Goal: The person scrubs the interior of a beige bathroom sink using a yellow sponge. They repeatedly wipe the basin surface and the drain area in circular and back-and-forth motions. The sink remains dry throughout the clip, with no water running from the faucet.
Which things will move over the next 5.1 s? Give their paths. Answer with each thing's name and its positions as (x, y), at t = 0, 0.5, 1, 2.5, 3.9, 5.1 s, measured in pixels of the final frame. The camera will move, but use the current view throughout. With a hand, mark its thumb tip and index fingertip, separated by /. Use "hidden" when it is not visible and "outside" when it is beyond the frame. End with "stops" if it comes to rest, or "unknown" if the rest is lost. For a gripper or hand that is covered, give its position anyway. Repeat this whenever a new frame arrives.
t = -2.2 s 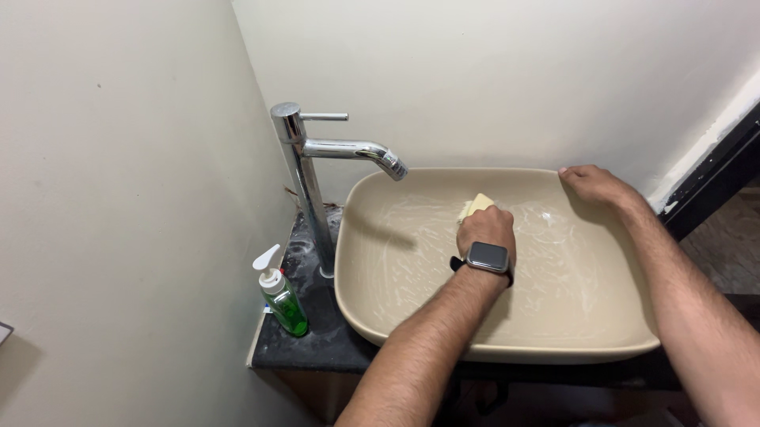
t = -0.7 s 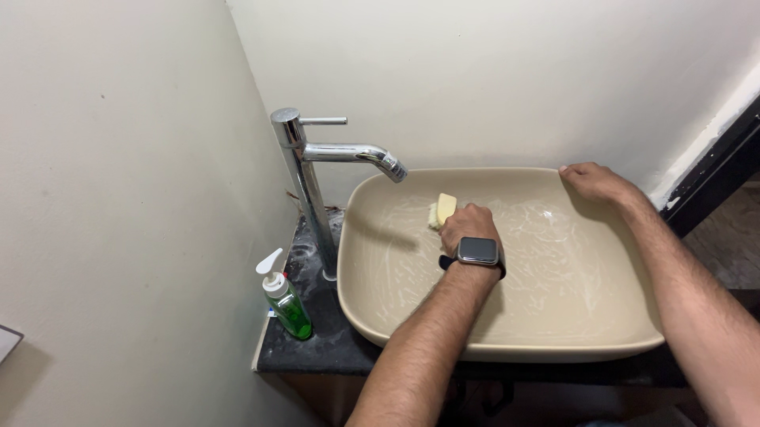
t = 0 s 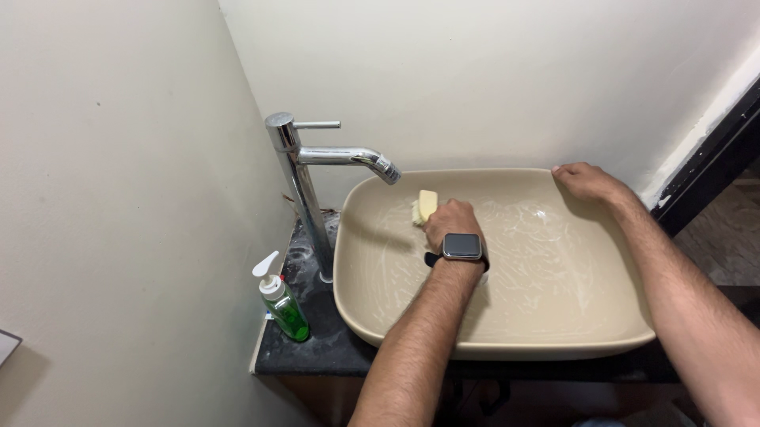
yellow scrub brush: (427, 206) (409, 212) (418, 213) (390, 204) (383, 212) (359, 282)
left hand: (460, 239)/(452, 228) (453, 240)/(442, 232) (450, 235)/(442, 227) (423, 225)/(415, 220) (406, 244)/(405, 236) (389, 273)/(373, 264)

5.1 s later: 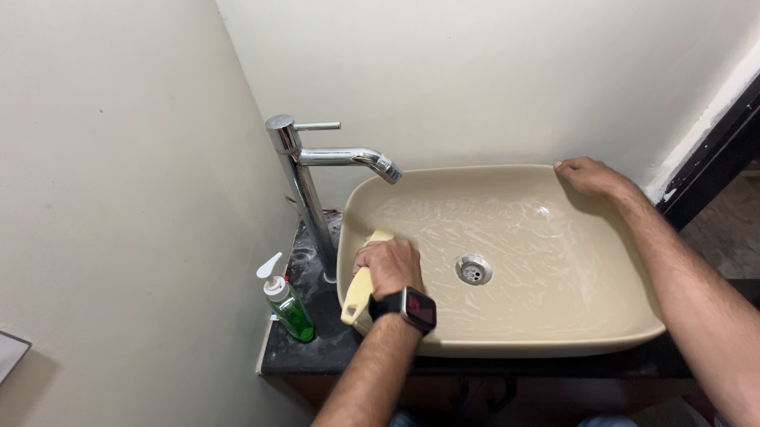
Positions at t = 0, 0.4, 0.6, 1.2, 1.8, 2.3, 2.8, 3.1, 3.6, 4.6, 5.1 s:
yellow scrub brush: (362, 282) (379, 286) (400, 298) (388, 295) (374, 276) (357, 283) (385, 272) (396, 269) (502, 310) (557, 304) (585, 302)
left hand: (391, 272)/(375, 264) (398, 274)/(377, 263) (417, 290)/(392, 282) (383, 282)/(370, 275) (417, 296)/(392, 297) (410, 308)/(395, 307) (438, 306)/(424, 304) (454, 297)/(446, 298) (472, 294)/(470, 294) (520, 300)/(522, 303) (548, 311)/(548, 296)
right hand: (560, 161)/(562, 169) (560, 162)/(563, 169) (560, 162)/(563, 169) (558, 163)/(560, 170) (557, 163)/(560, 170) (558, 161)/(561, 169) (561, 161)/(562, 167) (558, 162)/(560, 167) (564, 164)/(559, 171) (572, 170)/(556, 173) (572, 173)/(555, 173)

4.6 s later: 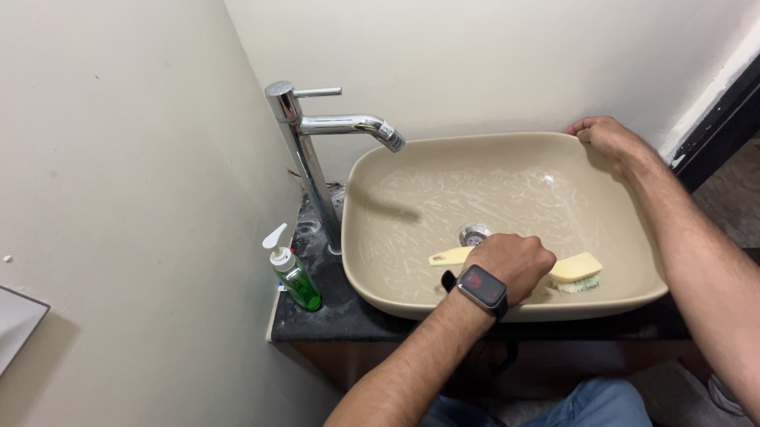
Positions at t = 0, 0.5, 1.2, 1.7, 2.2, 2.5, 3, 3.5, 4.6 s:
yellow scrub brush: (563, 270) (592, 268) (598, 253) (581, 209) (578, 193) (574, 170) (549, 167) (561, 165) (540, 164)
left hand: (525, 268)/(528, 270) (553, 278)/(554, 263) (557, 258)/(566, 250) (555, 219)/(562, 218) (557, 198)/(561, 196) (560, 188)/(564, 186) (550, 189)/(554, 188) (550, 184)/(553, 183) (527, 178)/(531, 177)

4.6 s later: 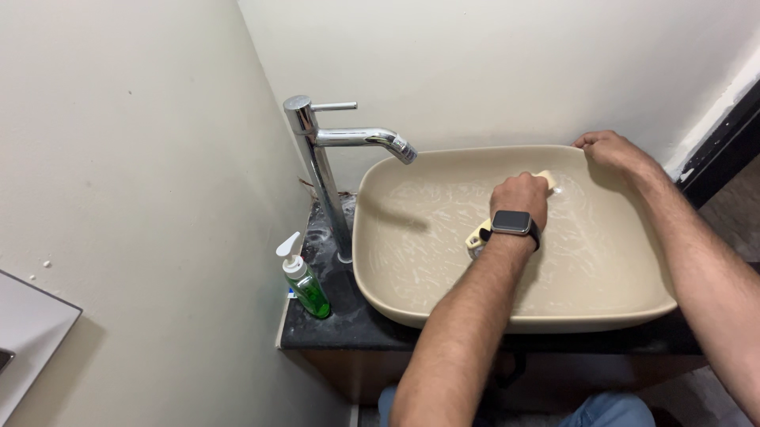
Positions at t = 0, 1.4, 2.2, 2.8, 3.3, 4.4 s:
yellow scrub brush: (545, 178) (430, 202) (407, 197) (391, 216) (391, 216) (394, 241)
left hand: (532, 192)/(536, 190) (483, 190)/(474, 187) (457, 183)/(451, 180) (436, 188)/(428, 193) (428, 184)/(422, 187) (398, 224)/(380, 212)

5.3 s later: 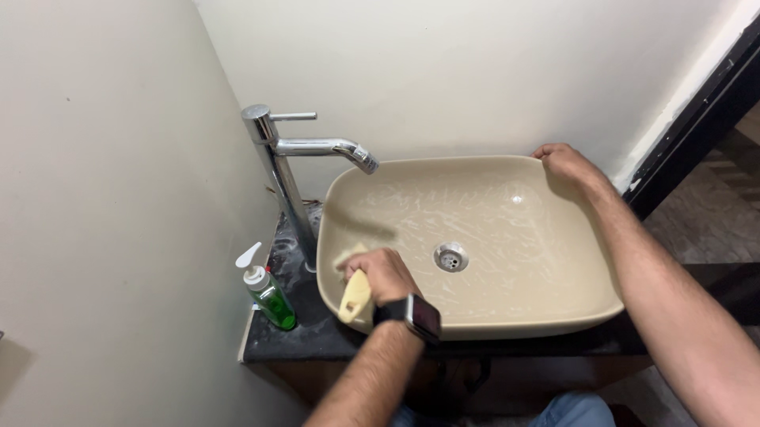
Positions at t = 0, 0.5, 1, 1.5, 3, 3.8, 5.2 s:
yellow scrub brush: (357, 286) (358, 259) (333, 261) (325, 270) (505, 299) (563, 286) (540, 207)
left hand: (367, 274)/(349, 262) (357, 270)/(351, 262) (368, 289)/(353, 286) (369, 299)/(359, 289) (478, 288)/(472, 290) (534, 289)/(533, 289) (545, 232)/(542, 228)
right hand: (546, 167)/(528, 169) (546, 165)/(529, 166) (547, 164)/(529, 168) (543, 163)/(527, 168) (550, 158)/(541, 148) stops

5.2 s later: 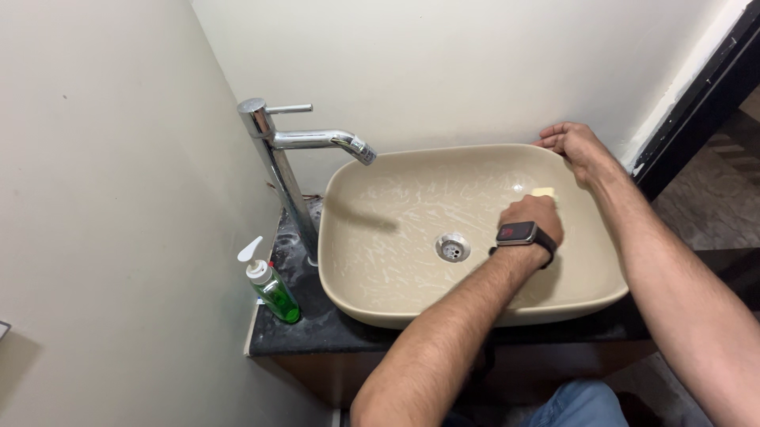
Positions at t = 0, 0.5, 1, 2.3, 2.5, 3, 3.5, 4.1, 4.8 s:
yellow scrub brush: (541, 192) (540, 164) (509, 164) (454, 157) (474, 179) (519, 186) (516, 196) (512, 176) (514, 190)
left hand: (547, 217)/(544, 214) (547, 189)/(546, 189) (520, 184)/(520, 184) (446, 186)/(441, 194) (457, 201)/(454, 203) (505, 205)/(508, 200) (498, 205)/(501, 201) (493, 200)/(495, 195) (490, 203)/(492, 201)
right hand: (557, 153)/(543, 136) (558, 154)/(542, 136) (557, 153)/(541, 135) (543, 142)/(536, 140) (545, 144)/(534, 140) (550, 148)/(535, 141) stops

